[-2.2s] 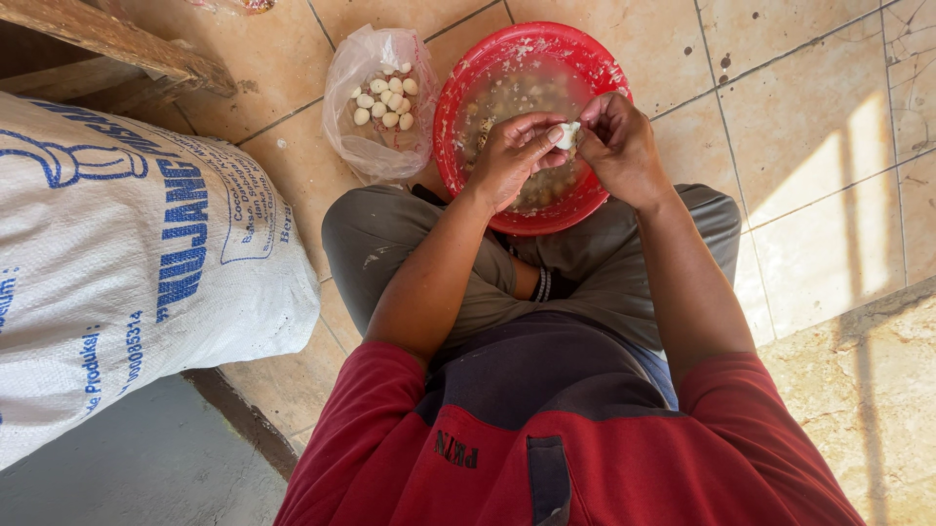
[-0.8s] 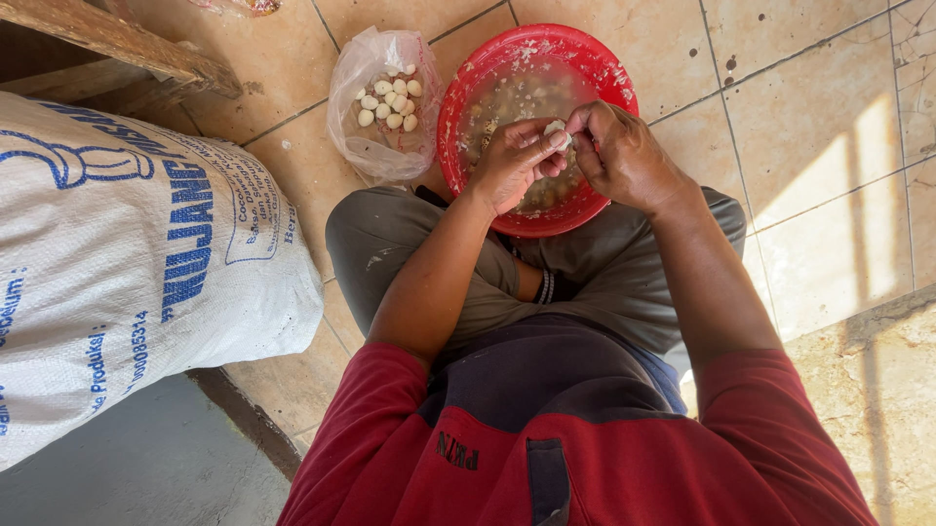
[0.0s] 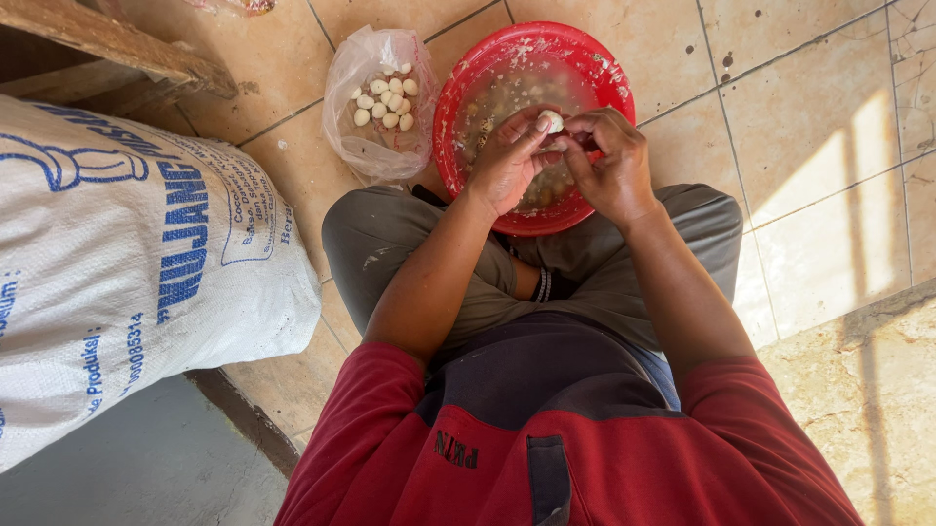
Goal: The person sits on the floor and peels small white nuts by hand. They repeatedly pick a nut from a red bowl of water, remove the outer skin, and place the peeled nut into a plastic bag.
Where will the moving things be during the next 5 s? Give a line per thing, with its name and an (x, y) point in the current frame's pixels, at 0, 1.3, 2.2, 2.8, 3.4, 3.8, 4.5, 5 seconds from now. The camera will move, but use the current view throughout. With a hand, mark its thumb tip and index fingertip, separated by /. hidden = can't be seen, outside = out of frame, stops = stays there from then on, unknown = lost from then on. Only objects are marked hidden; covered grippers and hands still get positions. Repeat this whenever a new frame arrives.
small white quail egg: (550, 123) (556, 127) (555, 127) (557, 134) (575, 199) (578, 200) (544, 173) (521, 145)
left hand: (542, 121)/(556, 113) (549, 128)/(562, 118) (551, 133)/(558, 120) (548, 135)/(560, 121) (569, 199)/(571, 186) (567, 203)/(575, 182) (539, 170)/(545, 159) (515, 143)/(530, 130)
right hand: (562, 141)/(568, 129) (581, 127)/(582, 118) (569, 125)/(570, 117) (578, 131)/(580, 124) (595, 203)/(595, 198) (605, 189)/(607, 183) (564, 181)/(566, 174) (553, 126)/(552, 119)

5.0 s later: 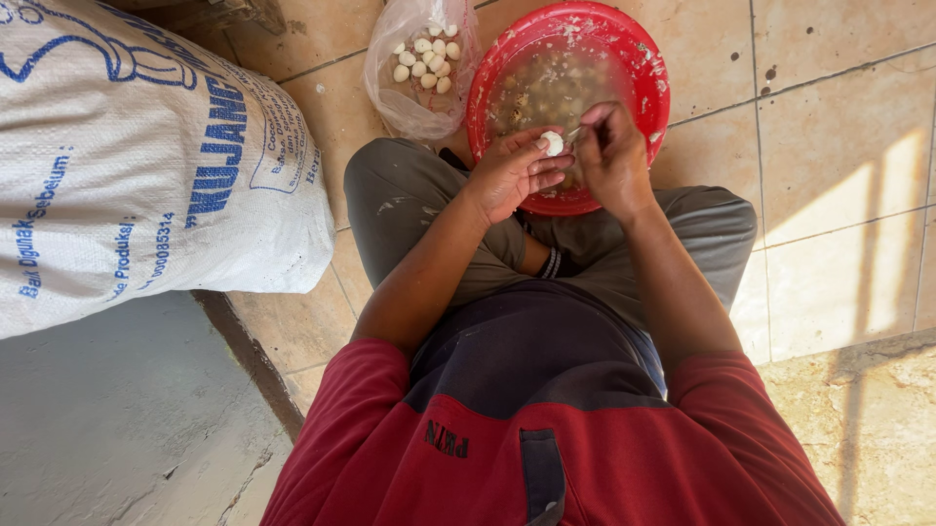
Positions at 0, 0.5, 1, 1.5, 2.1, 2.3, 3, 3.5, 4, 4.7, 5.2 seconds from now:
left hand: (546, 141)/(562, 130) (450, 48)/(449, 42) (511, 71)/(517, 54) (529, 149)/(556, 130) (518, 123)/(524, 118) (514, 141)/(520, 127) (557, 125)/(556, 117) (579, 111)/(577, 102) (566, 91)/(564, 82) (580, 99)/(580, 87) (597, 114)/(605, 85)
right hand: (586, 130)/(586, 123) (582, 123)/(606, 81) (588, 115)/(590, 93) (574, 151)/(580, 136) (535, 190)/(537, 179) (536, 191)/(539, 178) (511, 202)/(510, 188) (512, 188)/(508, 177) (516, 199)/(504, 182) (571, 133)/(561, 125) (620, 100)/(614, 94)

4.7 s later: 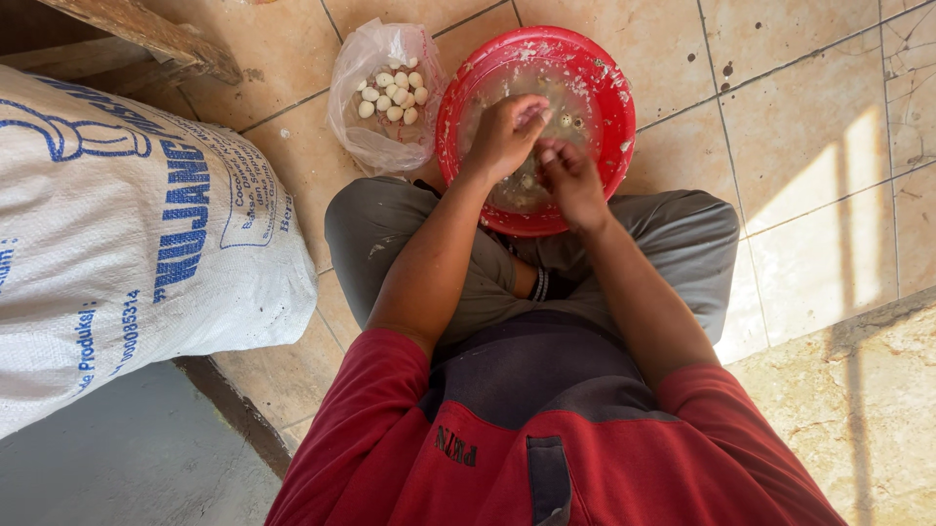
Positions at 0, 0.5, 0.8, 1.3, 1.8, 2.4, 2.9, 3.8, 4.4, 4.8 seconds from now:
small quail egg: hidden (570, 115) (573, 120) (577, 121) (578, 131) (579, 135) (570, 123) stops
left hand: (548, 115)/(546, 103) (568, 128)/(571, 99) (569, 141)/(572, 109) (563, 128)/(581, 105) (567, 142)/(579, 114) (567, 146)/(586, 119) (556, 127)/(570, 110) (571, 146)/(570, 123) (559, 128)/(570, 109) (554, 123)/(575, 112)
right hand: (544, 149)/(532, 142) (589, 114)/(582, 109) (591, 126)/(595, 111) (607, 116)/(604, 112) (592, 131)/(591, 122) (601, 128)/(599, 119) (606, 129)/(594, 125) (590, 131)/(598, 125) (599, 120)/(603, 113) (606, 125)/(610, 118)

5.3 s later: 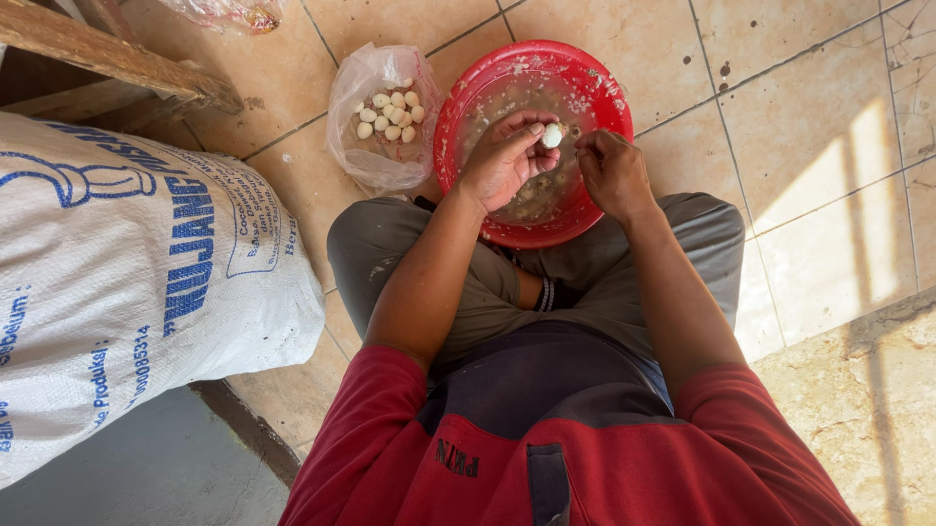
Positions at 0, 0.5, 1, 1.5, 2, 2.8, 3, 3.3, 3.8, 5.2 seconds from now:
small quail egg: (551, 136) (560, 145) (565, 153) (567, 159) (561, 132) (562, 131) (564, 136) (564, 142) (572, 144) (555, 155)
left hand: (537, 125)/(551, 119) (547, 139)/(555, 131) (550, 142)/(564, 136) (551, 147)/(567, 143) (543, 133)/(559, 113) (553, 144)/(557, 115) (556, 148)/(560, 124) (562, 157)/(556, 134) (557, 151)/(567, 126) (548, 148)/(558, 141)
right hand: (584, 146)/(582, 140) (575, 141)/(573, 129) (582, 140)/(582, 131) (583, 147)/(587, 133) (607, 127)/(609, 122) (581, 133)/(579, 123) (581, 136)/(581, 127) (577, 137)/(579, 124) (591, 135)/(597, 123) (589, 133)/(594, 123)

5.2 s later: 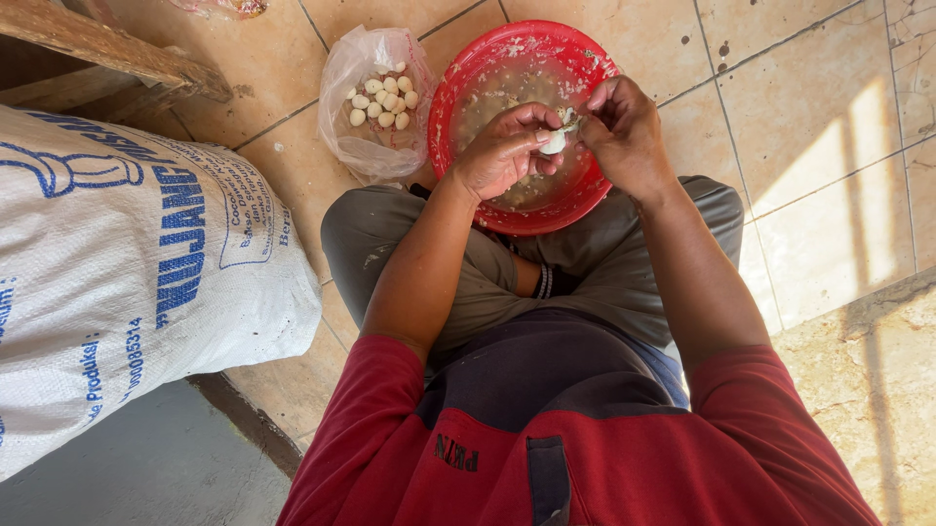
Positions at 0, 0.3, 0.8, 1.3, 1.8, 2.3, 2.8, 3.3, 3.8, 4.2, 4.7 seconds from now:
small quail egg: (553, 142) (540, 118) (547, 114) (557, 117) (550, 117) (441, 94) (410, 119) (385, 139) stops
left hand: (546, 134)/(556, 127) (529, 110)/(545, 104) (535, 113)/(538, 102) (541, 112)/(552, 103) (541, 111)/(554, 101) (438, 80)/(442, 78) (361, 66)/(363, 69) (487, 133)/(495, 121) (491, 158)/(504, 146) (496, 132)/(490, 107) (503, 97)/(488, 92)
right hand: (587, 118)/(593, 108) (598, 96)/(588, 91) (558, 117)/(561, 109) (572, 115)/(582, 104) (576, 118)/(578, 108) (552, 160)/(550, 150) (532, 149)/(529, 133) (549, 130)/(558, 125) (544, 154)/(531, 129) (530, 129)/(530, 119) (521, 97)/(542, 86)

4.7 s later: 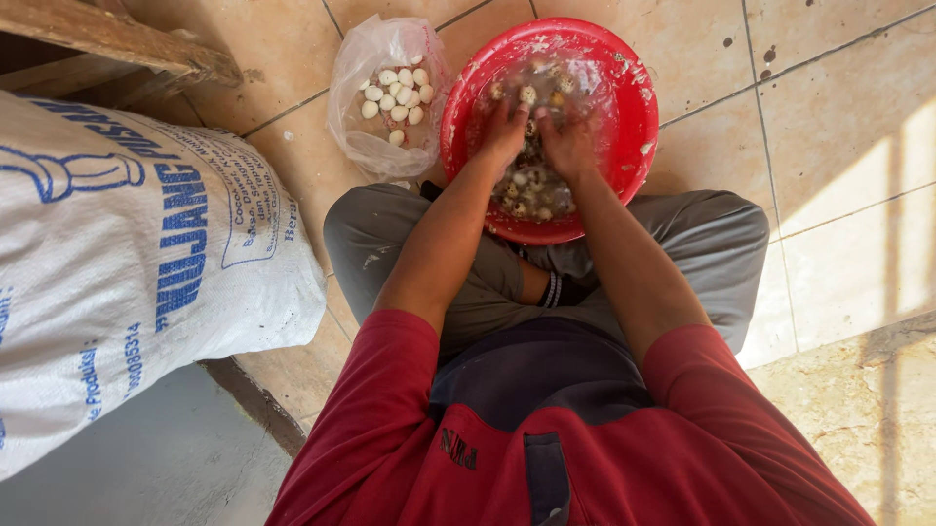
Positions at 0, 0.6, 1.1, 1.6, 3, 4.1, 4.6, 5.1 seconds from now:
left hand: (521, 106)/(506, 98) (524, 99)/(533, 93) (538, 125)/(516, 102) (537, 142)/(522, 118) (504, 96)/(512, 89) (542, 125)/(545, 128) (539, 127)/(540, 123) (537, 131)/(538, 129)
right hand: (540, 109)/(563, 99) (534, 113)/(540, 96) (545, 154)/(570, 111) (540, 181)/(540, 149) (522, 231)/(518, 205) (499, 226)/(496, 214) (491, 233)/(480, 221) (503, 236)/(495, 215)

